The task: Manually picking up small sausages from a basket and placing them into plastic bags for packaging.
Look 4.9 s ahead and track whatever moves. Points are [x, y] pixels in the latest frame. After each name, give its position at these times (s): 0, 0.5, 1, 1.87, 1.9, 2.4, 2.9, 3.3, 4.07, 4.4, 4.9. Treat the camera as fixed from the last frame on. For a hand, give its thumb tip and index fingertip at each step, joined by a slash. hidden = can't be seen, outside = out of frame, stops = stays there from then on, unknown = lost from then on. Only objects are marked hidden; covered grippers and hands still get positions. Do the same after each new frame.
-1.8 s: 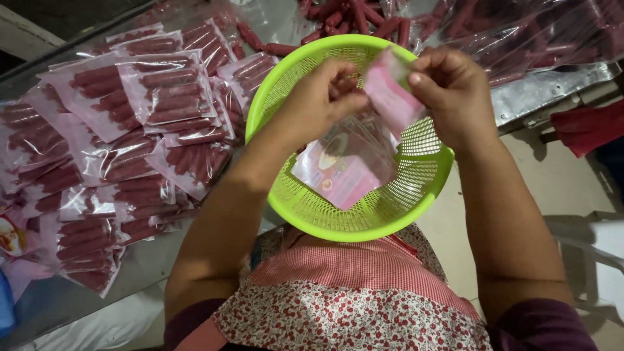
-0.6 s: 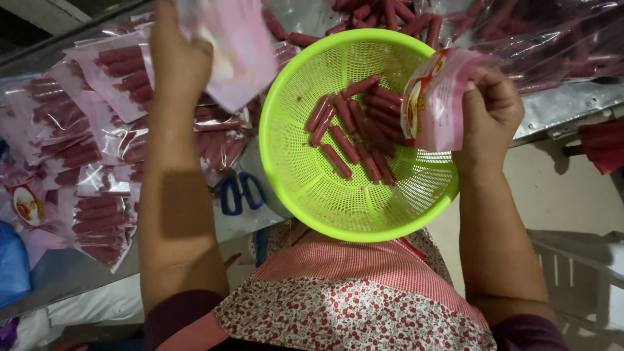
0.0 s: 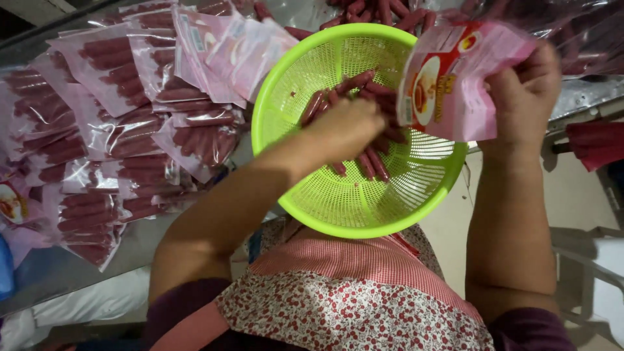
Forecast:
pink printed plastic bag: [458, 83] [477, 86] [469, 92] [454, 74] [445, 73] [352, 96] [366, 113] [359, 132] [367, 131] [364, 135] [397, 119]
handful of red sausages: [387, 109] [392, 117] [394, 128] [350, 93] [347, 95] [324, 147] [330, 142] [336, 137] [351, 132] [358, 136] [387, 131]
left hand: [368, 139]/[370, 138] [370, 123]/[381, 120] [367, 128]/[391, 124] [364, 103]/[363, 66] [359, 102]/[359, 64] [327, 142]/[346, 109] [336, 138]/[346, 114] [343, 141]/[347, 104] [354, 137]/[358, 118] [348, 137]/[359, 124] [398, 86]/[419, 61]
right hand: [487, 69]/[504, 52] [512, 64]/[519, 56] [504, 69]/[510, 64] [478, 54]/[481, 39] [470, 54]/[472, 39] [355, 107]/[347, 95] [358, 102]/[348, 95] [360, 107]/[351, 101] [376, 99]/[365, 99] [367, 114]/[356, 106] [413, 118]/[390, 77]

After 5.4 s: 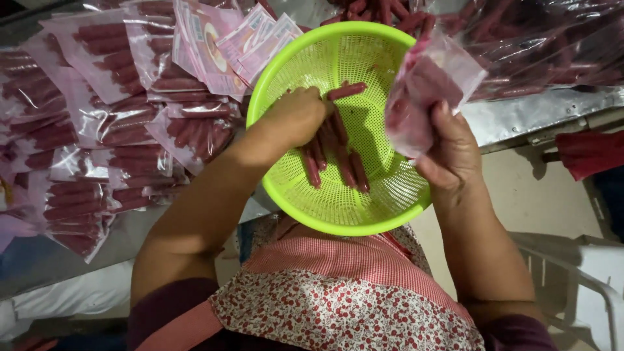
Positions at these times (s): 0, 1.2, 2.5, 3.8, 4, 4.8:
pink printed plastic bag: [429, 96] [388, 114] [370, 137] [214, 148] stops
handful of red sausages: [421, 99] [389, 117] [368, 139] [214, 155] [214, 155] hidden
pink printed plastic bag: hidden hidden hidden [199, 43] [200, 37] [319, 123]
left hand: [327, 126]/[319, 120] [356, 168]/[368, 119] [347, 152]/[323, 77] [215, 58]/[173, 40] [227, 56]/[170, 27] [286, 143]/[294, 143]
right hand: [439, 100]/[421, 94] [405, 103]/[387, 93] [415, 108]/[381, 98] [403, 124]/[397, 109] [394, 129]/[386, 118] [369, 78]/[318, 99]

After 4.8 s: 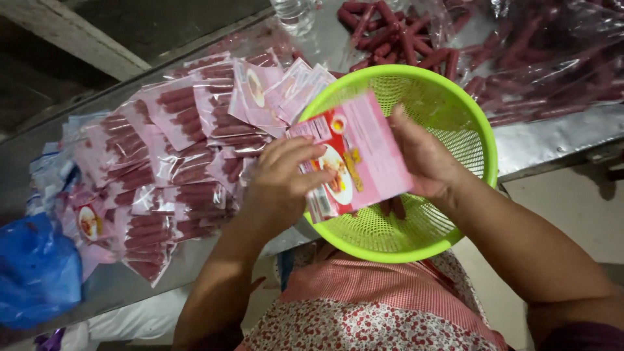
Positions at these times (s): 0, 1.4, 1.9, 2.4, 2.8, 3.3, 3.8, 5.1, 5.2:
pink printed plastic bag: [351, 156] [424, 114] [450, 131] [452, 137] [453, 137] [495, 132] [461, 137] [405, 148] [405, 151]
handful of red sausages: [357, 150] [357, 150] [364, 146] [364, 144] [376, 134] [410, 126] [387, 119] [385, 157] [382, 150]
left hand: [322, 176]/[329, 175] [399, 106]/[392, 105] [360, 150]/[360, 144] [371, 140]/[355, 115] [380, 160]/[384, 116] [405, 136]/[435, 113] [387, 136]/[392, 109] [389, 168]/[389, 130] [388, 165]/[385, 129]
right hand: [394, 114]/[349, 134] [470, 84]/[468, 89] [490, 107]/[485, 102] [489, 116]/[488, 112] [490, 116]/[488, 112] [546, 106]/[547, 103] [503, 119]/[494, 103] [395, 128]/[388, 120] [395, 127]/[389, 120]

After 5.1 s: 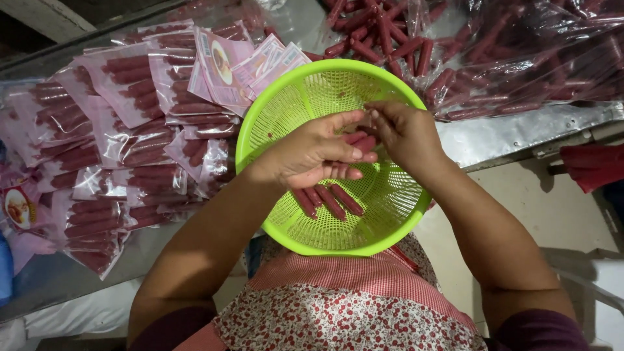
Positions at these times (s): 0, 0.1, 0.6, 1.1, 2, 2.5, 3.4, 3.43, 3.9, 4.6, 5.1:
pink printed plastic bag: [376, 137] [377, 139] [364, 133] [354, 135] [354, 111] [351, 120] [359, 119] [360, 119] [352, 128] [311, 161] [176, 148]
handful of red sausages: [357, 144] [353, 137] [352, 134] [351, 133] [352, 124] [355, 130] [358, 125] [358, 125] [353, 139] [307, 171] [179, 150]
left hand: [361, 155]/[362, 117] [359, 153]/[358, 116] [356, 147]/[362, 118] [346, 143]/[355, 131] [322, 148]/[335, 89] [310, 149]/[319, 102] [321, 142]/[313, 111] [320, 137]/[314, 115] [317, 141]/[312, 135] [279, 145]/[282, 148] [141, 123]/[141, 141]
right hand: [368, 115]/[361, 107] [368, 114]/[362, 107] [358, 110]/[348, 104] [346, 122]/[338, 110] [362, 137]/[345, 110] [367, 130]/[353, 118] [367, 126]/[356, 104] [372, 120]/[355, 101] [381, 106]/[347, 109] [365, 144]/[343, 114] [332, 262]/[316, 258]

